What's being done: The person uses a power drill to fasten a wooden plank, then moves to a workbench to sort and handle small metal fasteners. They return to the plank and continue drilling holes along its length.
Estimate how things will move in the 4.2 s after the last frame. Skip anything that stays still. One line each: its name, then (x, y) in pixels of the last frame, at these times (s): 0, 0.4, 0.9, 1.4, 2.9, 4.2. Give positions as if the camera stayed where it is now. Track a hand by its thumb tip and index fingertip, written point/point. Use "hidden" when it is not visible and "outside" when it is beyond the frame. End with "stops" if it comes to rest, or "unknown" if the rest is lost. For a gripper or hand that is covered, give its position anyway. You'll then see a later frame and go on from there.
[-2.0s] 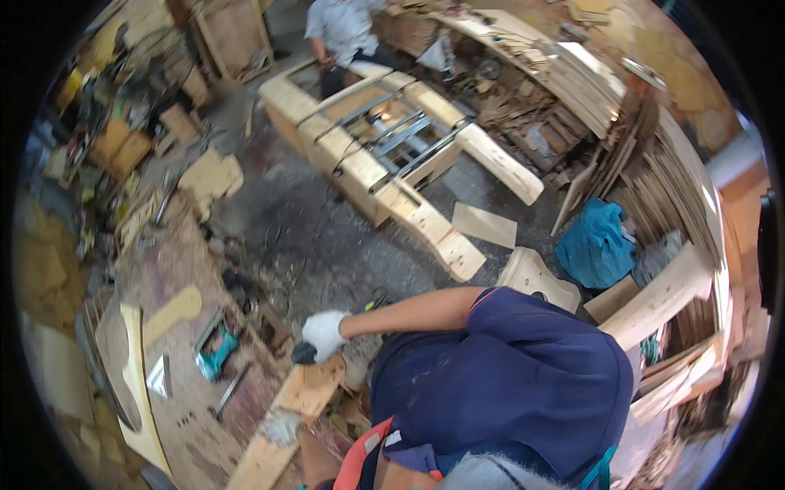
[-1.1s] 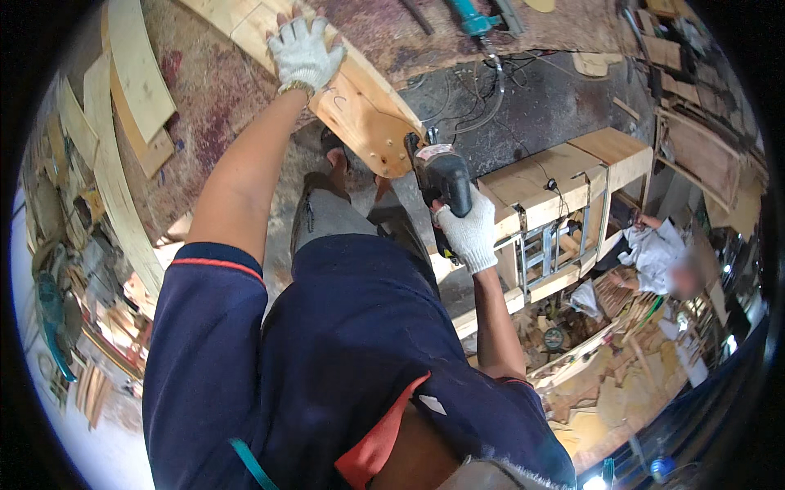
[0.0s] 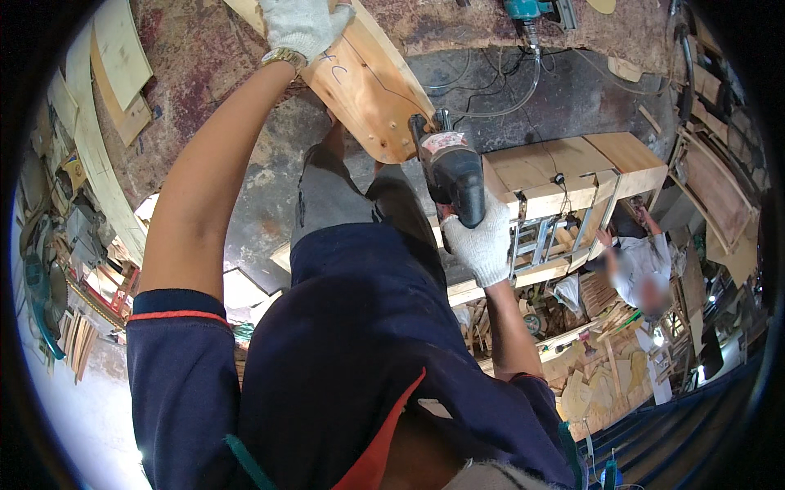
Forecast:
black power jigsaw: (450, 169) (453, 166) (454, 157) (456, 151) (457, 141) (447, 130)
right hand: (445, 212)/(456, 197) (453, 212)/(462, 193) (460, 205)/(467, 188) (468, 199)/(473, 180) (479, 189)/(477, 163) (472, 179)/(473, 147)

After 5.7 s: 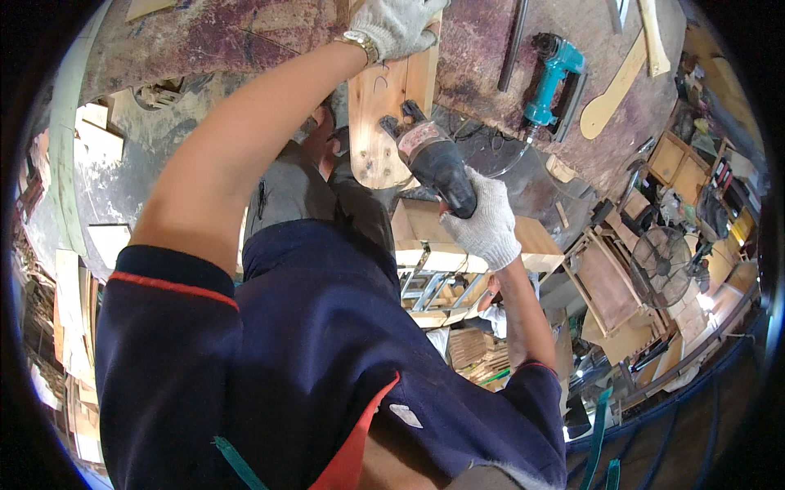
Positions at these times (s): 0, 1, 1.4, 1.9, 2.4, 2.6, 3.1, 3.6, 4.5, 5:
black power jigsaw: (432, 159) (506, 101) outside hidden hidden hidden (429, 275) hidden hidden hidden
left hand: (433, 28)/outside (350, 19)/outside (268, 253)/(272, 256) (343, 225)/(355, 227) (280, 282)/(290, 274) (311, 263)/(325, 251) (309, 263)/(317, 245) (298, 280)/(301, 265) (332, 351)/(335, 341) (388, 356)/(394, 350)
right hand: (443, 208)/(452, 177) (544, 144)/(549, 131) (546, 12)/(535, 10) (292, 20)/(287, 19) (221, 348)/(221, 337) (214, 356)/(216, 347) (206, 385)/(208, 378) (240, 386)/(246, 385) (304, 416)/(305, 416) (337, 433)/(336, 435)

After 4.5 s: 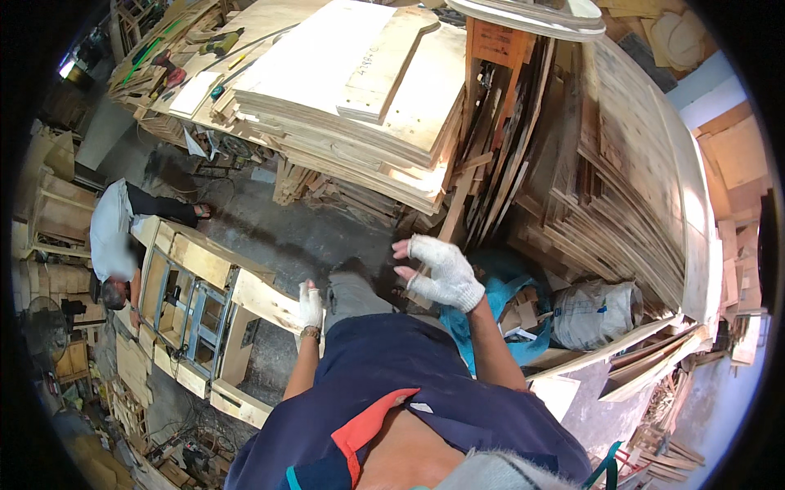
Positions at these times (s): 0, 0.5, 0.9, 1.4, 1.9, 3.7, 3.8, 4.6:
small gray plastic cup: hidden hidden hidden hidden hidden (418, 68) (418, 62) (380, 46)
left hand: (311, 282)/(307, 280) (221, 234)/(216, 232) (223, 131)/(221, 126) (240, 89)/(243, 83) (278, 71)/(285, 48) (399, 52)/(410, 50) (394, 47)/(403, 44) (365, 38)/(375, 34)
right hand: (399, 271)/(402, 255) (336, 93)/(347, 74) (317, 105)/(332, 76) (317, 72)/(335, 58) (306, 51)/(332, 23) (273, 47)/(299, 50) (275, 45)/(300, 49) (272, 53)/(299, 50)

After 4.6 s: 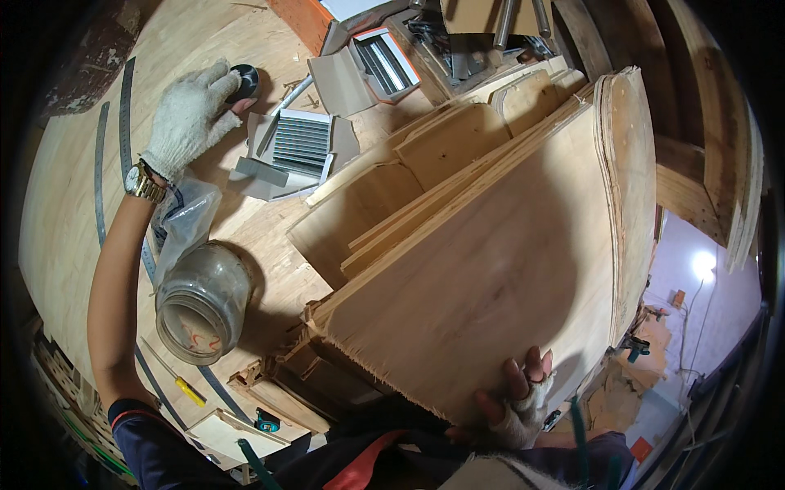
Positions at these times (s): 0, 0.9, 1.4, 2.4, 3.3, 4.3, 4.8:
small gray plastic cup: (243, 83) (240, 82) (349, 90) stops
metal brackets with rods: (520, 21) (520, 21) (520, 21) outside outside stops
left hand: (231, 115)/(232, 84) (233, 84)/(235, 34) (500, 33)/(468, 24) outside (167, 96)/(133, 103) unknown
right hand: (440, 436)/(473, 396) (436, 437)/(456, 402) (466, 401)/(464, 382) (431, 425)/(455, 386) (653, 52)/(640, 39) (508, 32)/(510, 42) (522, 33)/(524, 42)

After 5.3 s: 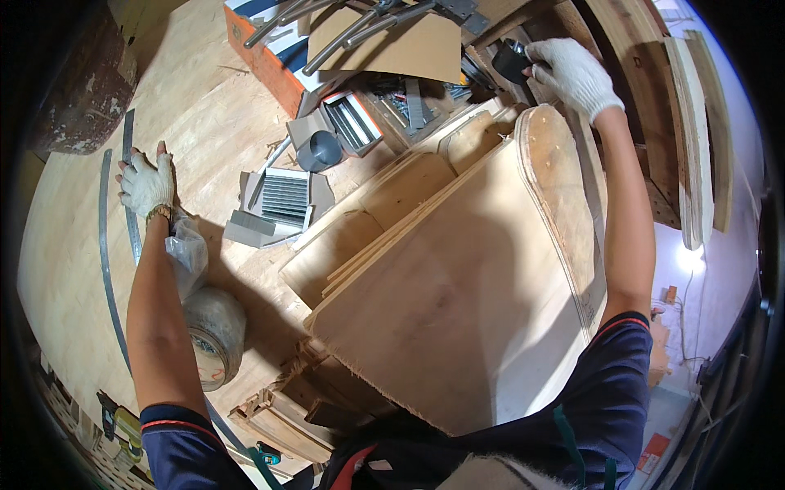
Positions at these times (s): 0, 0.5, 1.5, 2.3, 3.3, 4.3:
black cup of bolts: (512, 61) (534, 56) (528, 328) stops
left hand: (163, 153)/(131, 150) (160, 151)/(130, 150) (154, 184)/(130, 179) (165, 189)/(133, 176) (157, 196)/(126, 180) (415, 390)/(384, 347)
right hand: (532, 65)/(529, 52) (556, 95)/(557, 87) (562, 336)/(575, 322) (497, 89)/(487, 84) (469, 84)/(469, 83) (555, 340)/(556, 313)

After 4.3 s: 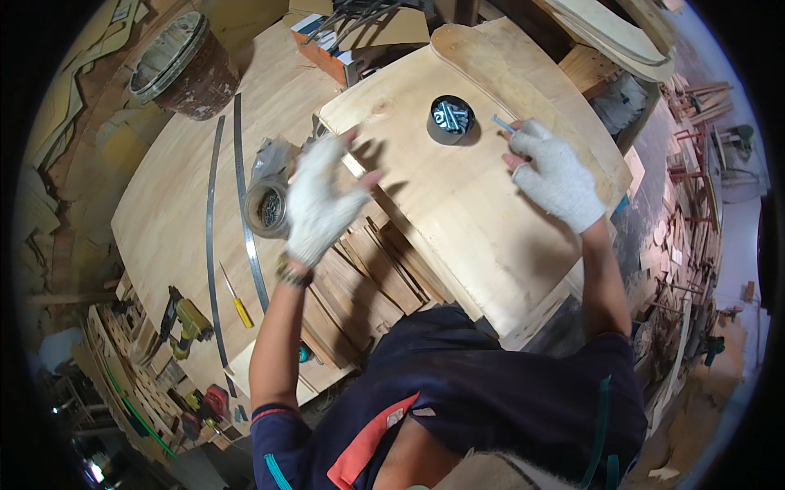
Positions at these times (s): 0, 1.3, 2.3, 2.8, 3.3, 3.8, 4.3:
black cup of bolts: (450, 120) (510, 179) (509, 172) (513, 148) (519, 125) stops
single steel bolt: (503, 125) (542, 179) hidden hidden hidden hidden hidden
small clear bag of fasteners: hidden (418, 76) (331, 105) (284, 290) (255, 369) (275, 358) (276, 353)
left hand: (381, 178)/(351, 130) (415, 76)/(419, 63) (334, 115)/(330, 111) (267, 280)/(267, 285) (260, 366)/(255, 366) (303, 361)/(298, 368) (301, 355)/(288, 355)
right hand: (510, 160)/(513, 146) (520, 221)/(539, 186) (528, 201)/(536, 172) (532, 167)/(532, 139) (534, 136)/(535, 112) (535, 136)/(541, 115) (537, 136)/(548, 122)

